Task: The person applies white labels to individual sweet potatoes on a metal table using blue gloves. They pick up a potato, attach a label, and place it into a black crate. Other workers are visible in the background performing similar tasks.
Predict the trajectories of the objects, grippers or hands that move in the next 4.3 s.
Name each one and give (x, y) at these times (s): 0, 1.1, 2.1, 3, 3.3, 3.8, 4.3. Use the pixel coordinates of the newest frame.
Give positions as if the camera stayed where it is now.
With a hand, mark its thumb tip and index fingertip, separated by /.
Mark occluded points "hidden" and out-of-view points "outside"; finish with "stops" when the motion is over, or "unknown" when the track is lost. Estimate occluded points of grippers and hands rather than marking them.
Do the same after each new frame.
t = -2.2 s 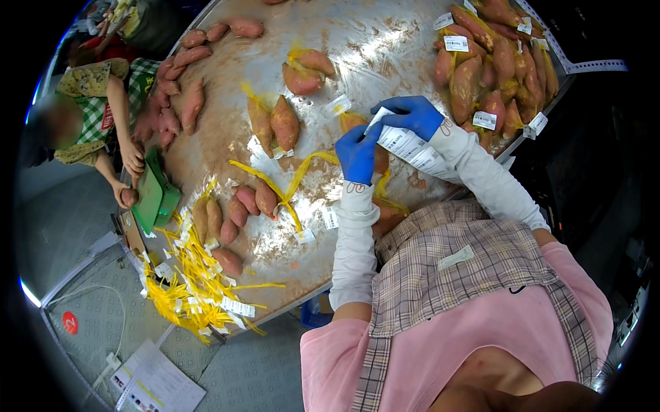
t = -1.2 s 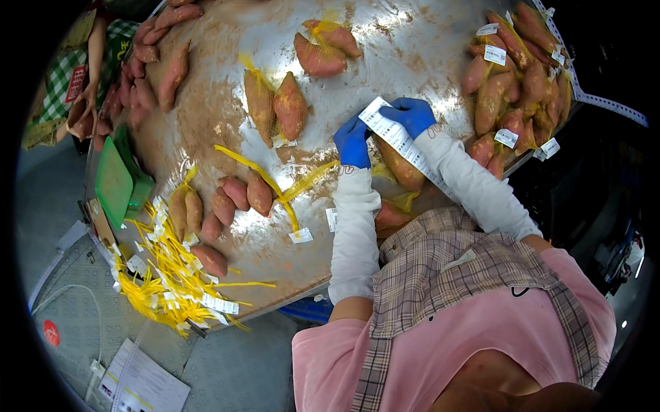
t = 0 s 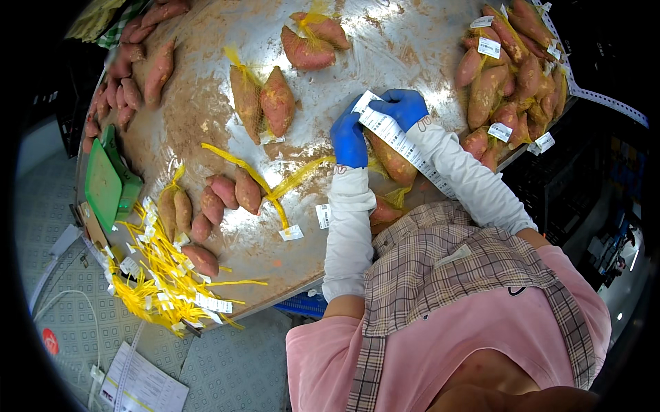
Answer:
long white label strip: (400, 142) (478, 152) (462, 141) (463, 169) (456, 169) (425, 174) (427, 167)
large tan sweet potato in yellow net: (392, 156) (437, 137) hidden (460, 119) stops
netted pair of curved reddish sweet potatoes: (313, 41) (313, 41) (332, 62) (393, 128) (394, 128) stops
left hand: (356, 113)/(361, 97) (434, 94)/(431, 83) (327, 63)/(304, 42) (420, 143)/(422, 131) (416, 133)/(415, 126) (401, 145)/(401, 133) (401, 149)/(405, 135)
right hand: (374, 105)/(376, 105) (472, 128)/(463, 117) (448, 100)/(436, 93) (453, 142)/(445, 126) (445, 141)/(437, 130) (416, 150)/(415, 148) (419, 145)/(418, 142)

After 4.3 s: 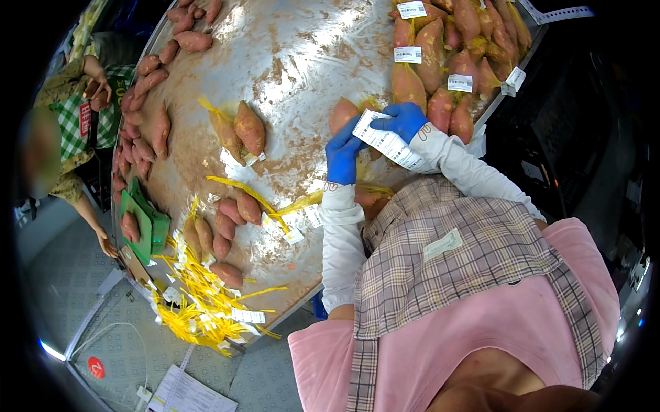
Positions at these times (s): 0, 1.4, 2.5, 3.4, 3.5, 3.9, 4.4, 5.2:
long white label strip: (392, 144) (408, 126) (445, 135) (386, 147) (374, 143) (366, 142) (416, 123) (349, 158)
netted pair of curved reddish sweet potatoes: (351, 117) (350, 110) (354, 125) (359, 91) stops
netted tan and red sweet potato pair: (238, 131) (238, 131) (238, 131) (238, 131) (238, 131) (250, 124) (321, 157) (337, 170)
left hand: (360, 135)/(362, 122) (365, 103)/(364, 105) (374, 109)/(361, 95) (351, 140)/(351, 139) (327, 136)/(327, 135) (240, 120)/(238, 121) (323, 184)/(315, 172) (296, 153)/(294, 144)
right hand: (374, 126)/(378, 124) (379, 99)/(383, 92) (439, 119)/(433, 111) (350, 134)/(342, 129) (337, 124)/(334, 125) (334, 122)/(335, 123) (387, 78)/(380, 80) (304, 152)/(311, 143)

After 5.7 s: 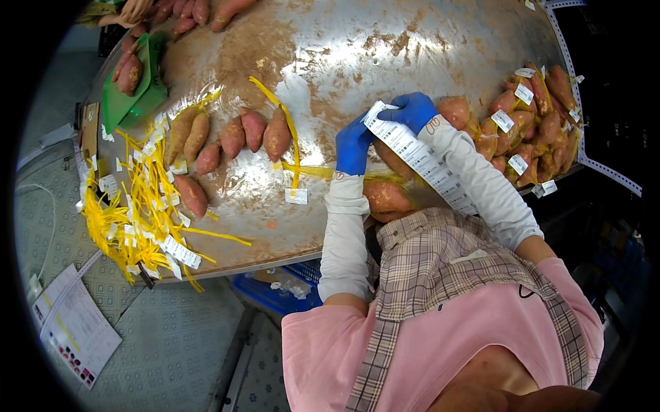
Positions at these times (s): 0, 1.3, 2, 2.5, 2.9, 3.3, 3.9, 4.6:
long white label strip: (416, 154) (416, 154) (413, 155) (417, 158) (417, 159) (461, 184) (496, 221) (435, 217)
netted tan and red sweet potato pair: (395, 158) (395, 157) (396, 159) (399, 159) (396, 161) (397, 136) (410, 131) (410, 131)
left hand: (364, 120)/(373, 110) (361, 122)/(371, 114) (361, 124)/(372, 113) (375, 120)/(377, 111) (370, 114)/(370, 110) (370, 113)/(363, 104) (312, 166)/(318, 167) (352, 215)/(340, 183)
right hand: (381, 117)/(388, 111) (388, 115)/(392, 111) (383, 117)/(389, 114) (381, 116)/(388, 112) (383, 121)/(390, 113) (456, 157)/(450, 145) (494, 203)/(482, 193) (430, 209)/(416, 195)

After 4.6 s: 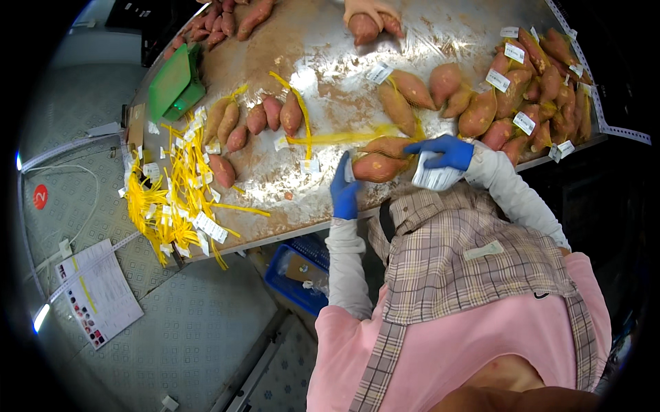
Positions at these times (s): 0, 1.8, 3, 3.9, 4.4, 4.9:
long white label strip: (435, 173) (448, 155) (472, 159) (177, 278) (448, 120) (325, 102)
netted pair of orange-red sweet potatoes: (384, 160) (413, 161) (407, 158) stops
left hand: (358, 181)/(347, 152) (389, 161)/(392, 147) (477, 194)/(473, 170) (125, 277)/(119, 263) (442, 150)/(446, 136) (225, 152)/(215, 126)
right hand: (427, 164)/(413, 153) (420, 130)/(418, 133) (479, 147)/(464, 123) (407, 194)/(421, 145) (485, 91)/(476, 77) (480, 157)/(471, 127)

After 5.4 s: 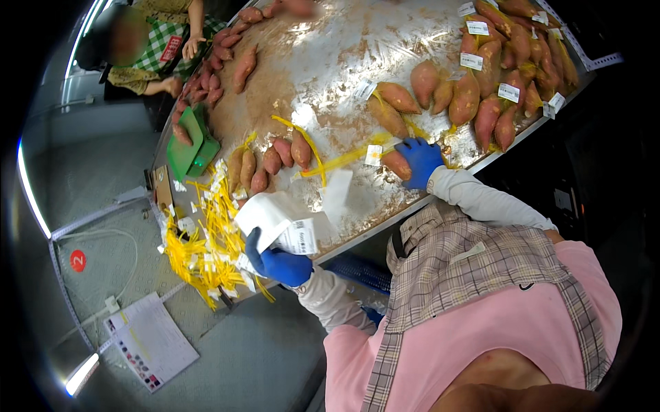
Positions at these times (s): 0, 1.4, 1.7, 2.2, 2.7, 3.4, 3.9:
long white label strip: (280, 221) (349, 192) stops
large tan sweet potato in yellow net: (464, 100) (464, 100) (464, 100) (464, 100) (465, 89) (449, 106) (613, 127)
netted pair of orange-red sweet potatoes: (402, 163) (582, 179) (569, 188) (576, 190) (583, 193) stops
netted pair of pink sweet potatoes: (495, 126) (495, 126) (495, 126) (495, 126) (488, 122) (607, 143) (583, 185)
left hand: (258, 248)/(251, 232) (422, 125)/(404, 112) (434, 115)/(422, 104) (398, 115)/(388, 112) (473, 115)/(444, 95) (452, 120)/(430, 112) (602, 140)/(601, 111)
right hand: (408, 182)/(402, 147) (580, 194)/(583, 176) (568, 202)/(569, 187) (581, 134)/(579, 121) (485, 141)/(492, 127) (603, 157)/(600, 147) (581, 185)/(575, 189)

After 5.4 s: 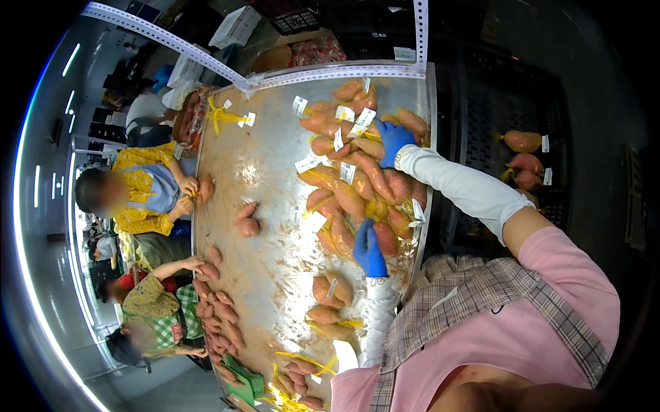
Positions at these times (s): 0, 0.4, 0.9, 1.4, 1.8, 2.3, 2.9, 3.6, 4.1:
netted pair of long sweet potatoes: (375, 142) (456, 96) (504, 105) (501, 112) (504, 108) (516, 114) (518, 106) stops
left hand: (370, 231)/(368, 222) (449, 208)/(435, 188) (454, 212)/(443, 196) (453, 213)/(444, 201) (450, 214)/(440, 204) (449, 212)/(441, 204) (447, 213)/(439, 206) (454, 208)/(444, 196) (334, 274)/(327, 266)
right hand: (380, 161)/(378, 123) (457, 95)/(442, 71) (505, 117)/(499, 95) (506, 124)/(504, 98) (508, 112)/(512, 105) (519, 111)/(515, 117) (503, 107)/(497, 104) (507, 167)/(497, 144) (512, 163)/(507, 138)

